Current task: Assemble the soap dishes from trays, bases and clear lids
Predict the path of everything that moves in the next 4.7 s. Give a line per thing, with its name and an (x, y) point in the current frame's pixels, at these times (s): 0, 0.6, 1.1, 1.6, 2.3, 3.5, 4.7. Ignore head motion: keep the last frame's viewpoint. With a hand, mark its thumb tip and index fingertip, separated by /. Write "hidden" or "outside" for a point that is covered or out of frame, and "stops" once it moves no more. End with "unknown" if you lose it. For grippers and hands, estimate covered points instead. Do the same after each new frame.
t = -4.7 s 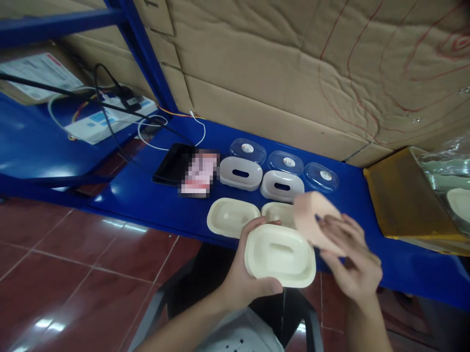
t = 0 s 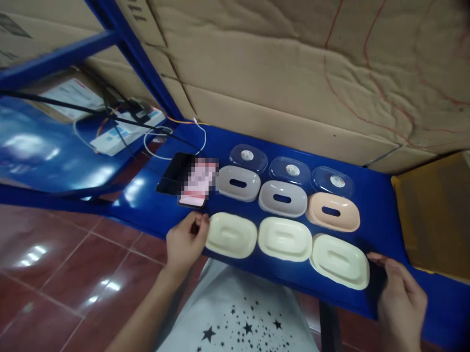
clear lid with sticker: (248, 157) (248, 157) (248, 157) (248, 157) (248, 157) (229, 219) (240, 172)
gray slotted tray: (238, 183) (238, 183) (237, 180) (236, 216) (229, 221) (228, 225) (240, 178)
cream soap dish base: (231, 236) (230, 242) (224, 233) (219, 224) (227, 240) hidden hidden
left hand: (206, 219)/(203, 231) (223, 250)/(216, 213) (219, 239)/(213, 211) (205, 210)/(216, 205) (206, 210)/(223, 206) (208, 213)/(224, 208) (210, 217)/(227, 200)
right hand: (387, 265)/(373, 261) (348, 261)/(336, 247) (237, 193)/(236, 188) (251, 246)/(231, 233) (240, 214)/(228, 204) (235, 244)/(219, 225) (243, 191)/(237, 159)

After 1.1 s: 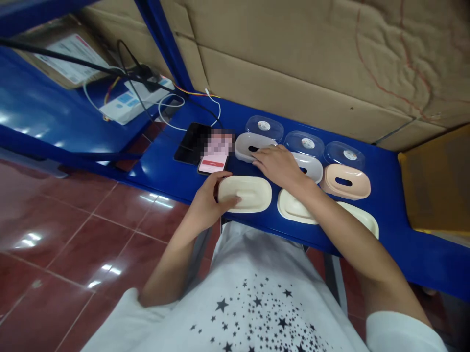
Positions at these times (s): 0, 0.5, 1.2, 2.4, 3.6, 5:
clear lid with sticker: (264, 127) (264, 127) (264, 127) (250, 181) (257, 139) (257, 139)
gray slotted tray: (253, 148) (265, 171) (250, 182) (251, 185) (257, 144) (257, 144)
gray slotted tray: (308, 168) (308, 168) (308, 168) (308, 168) (308, 168) (290, 198)
cream soap dish base: (296, 207) (296, 207) (296, 207) (296, 207) (296, 207) (277, 223)
left hand: (241, 199)/(232, 175) (226, 172)/(235, 170) (228, 171)/(242, 170) (231, 174)/(245, 171) (233, 177)/(244, 166) (261, 178)/(292, 189)
right hand: (254, 160)/(252, 156) (276, 200)/(263, 182) (263, 173)/(251, 164) (258, 202)/(244, 181) (261, 156)/(257, 123) (304, 221)/(286, 211)

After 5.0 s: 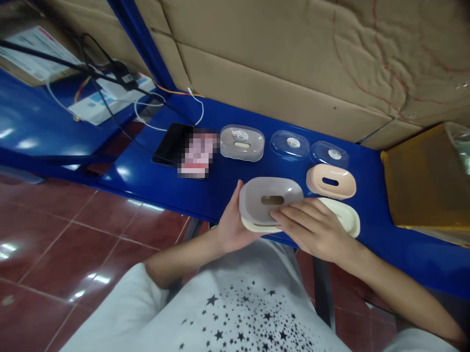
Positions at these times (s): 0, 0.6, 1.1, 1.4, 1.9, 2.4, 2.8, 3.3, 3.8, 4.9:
clear lid with sticker: (289, 145) (289, 145) (290, 147) (272, 209) (270, 212) (273, 212) (272, 213) (285, 157) (284, 154) (287, 152)
gray slotted tray: (272, 200) (270, 209) (269, 210) (271, 212) (268, 215) (271, 214) (270, 215) (285, 162) (283, 158) (286, 156)
cream soap dish base: (263, 226) (271, 211) (271, 211) hidden hidden hidden hidden hidden hidden hidden
cream soap dish base: (341, 217) (341, 217) (341, 217) (341, 217) (341, 217) (341, 217) (341, 217) (341, 217) (341, 217) (331, 216)
left hand: (244, 181)/(276, 191) (253, 188)/(265, 198) (255, 187)/(265, 200) (255, 184)/(272, 198) (257, 186)/(271, 200) (259, 186)/(281, 190) (260, 187)/(281, 190) (257, 186)/(279, 186) (261, 190)/(284, 199) (263, 200)/(278, 206)
right hand: (286, 224)/(266, 215) (289, 162)/(285, 139) (286, 164)/(285, 140) (276, 233)/(264, 198) (271, 242)/(262, 206) (277, 245)/(269, 208) (273, 241)/(264, 208) (283, 176)/(283, 146) (282, 168)/(279, 143) (319, 238)/(318, 227)

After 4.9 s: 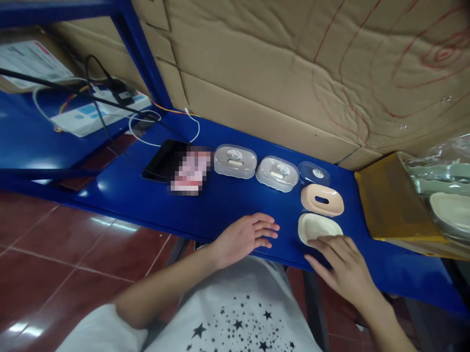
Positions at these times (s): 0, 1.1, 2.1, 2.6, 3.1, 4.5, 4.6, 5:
clear lid with sticker: (235, 158) (235, 158) (235, 158) (235, 158) (235, 158) (235, 158) (235, 158) (238, 182)
clear lid with sticker: (314, 174) (314, 174) (312, 173) (293, 218) (264, 227) (332, 187) stops
gray slotted tray: (235, 163) (235, 163) (235, 163) (235, 163) (235, 163) (235, 163) (235, 163) (238, 187)
peach slotted tray: (322, 200) (320, 195) (268, 227) (270, 227) (263, 229) (331, 190) stops
cream soap dish base: (320, 231) (268, 224) (270, 226) (272, 227) hidden hidden hidden hidden
left hand: (257, 216)/(272, 222) (250, 202)/(270, 203) (249, 204)/(268, 205) (252, 204)/(273, 209) (251, 203)/(274, 210) (261, 222)/(274, 224) (260, 222)/(272, 224) (231, 200)/(255, 202)
right hand: (310, 254)/(309, 242) (316, 214)/(312, 202) (308, 185)/(313, 170) (286, 241)/(286, 203) (259, 251)/(255, 220) (252, 186)/(246, 157) (236, 181)/(228, 149) (238, 209)/(230, 163)

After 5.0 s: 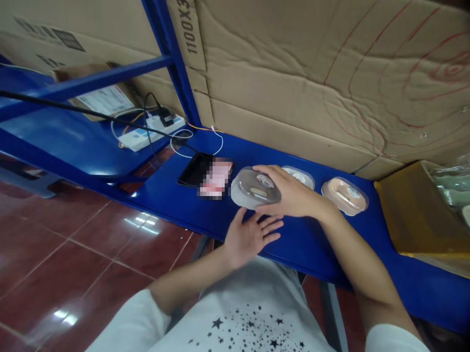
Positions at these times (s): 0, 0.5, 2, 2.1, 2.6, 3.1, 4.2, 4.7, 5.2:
clear lid with sticker: (256, 187) (254, 174) (266, 166) stops
clear lid with sticker: (300, 177) (300, 177) (300, 177) (300, 177) (307, 169) (281, 225) (303, 174) stops
gray slotted tray: (256, 192) (242, 217) (258, 190) (257, 187) stops
gray slotted tray: (300, 181) (300, 181) (300, 181) (300, 181) (307, 173) (286, 230) (270, 223) (305, 196) (303, 194)
cream soap dish base: hidden hidden (245, 226) (245, 224) (255, 217) stops
cream soap dish base: hidden hidden hidden hidden hidden hidden (266, 224) (282, 243) (286, 243)
left hand: (249, 203)/(271, 207) (218, 205)/(244, 202) (238, 221)/(235, 204) (239, 220)/(240, 207) (242, 212)/(253, 198) (235, 201)/(273, 207) (240, 204)/(265, 202) (259, 217)/(276, 214) (262, 219)/(282, 216)
right hand: (256, 211)/(250, 171) (251, 186)/(252, 163) (256, 202)/(252, 195) (254, 202)/(250, 194) (297, 175)/(308, 158) (279, 259)/(270, 205) (266, 248)/(258, 228) (305, 210)/(301, 199) (293, 277)/(283, 245)

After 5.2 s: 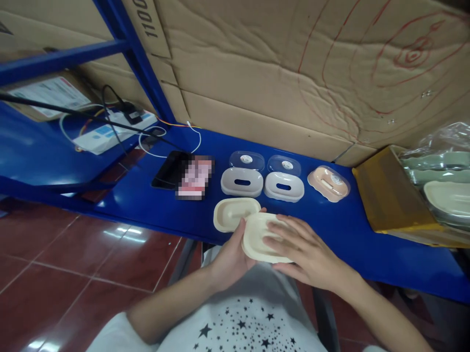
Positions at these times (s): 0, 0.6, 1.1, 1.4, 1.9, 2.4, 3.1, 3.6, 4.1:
clear lid with sticker: (330, 182) (330, 182) (300, 202) (291, 215) (320, 176) (322, 175) stops
peach slotted tray: (328, 185) (328, 185) (299, 205) (268, 241) (272, 246) (267, 241) (322, 192) stops
cream soap dish base: (269, 238) (287, 217) stops
cream soap dish base: hidden hidden hidden (268, 241) (272, 245) (274, 250) (277, 258) (278, 260) (276, 256)
left hand: (245, 216)/(267, 211) (257, 244)/(266, 242) (241, 221)/(269, 217) (240, 215)/(275, 220) (246, 216)/(278, 225) (243, 216)/(277, 221) (258, 225)/(284, 231) (261, 226)/(286, 235) (257, 223)/(282, 230)
right hand: (279, 269)/(267, 240) (309, 210)/(309, 189) (297, 227)/(299, 186) (292, 242)/(286, 195) (322, 183)/(324, 160) (271, 265)/(261, 247) (320, 203)/(317, 194) (324, 173)/(321, 167) (335, 172)/(321, 171)

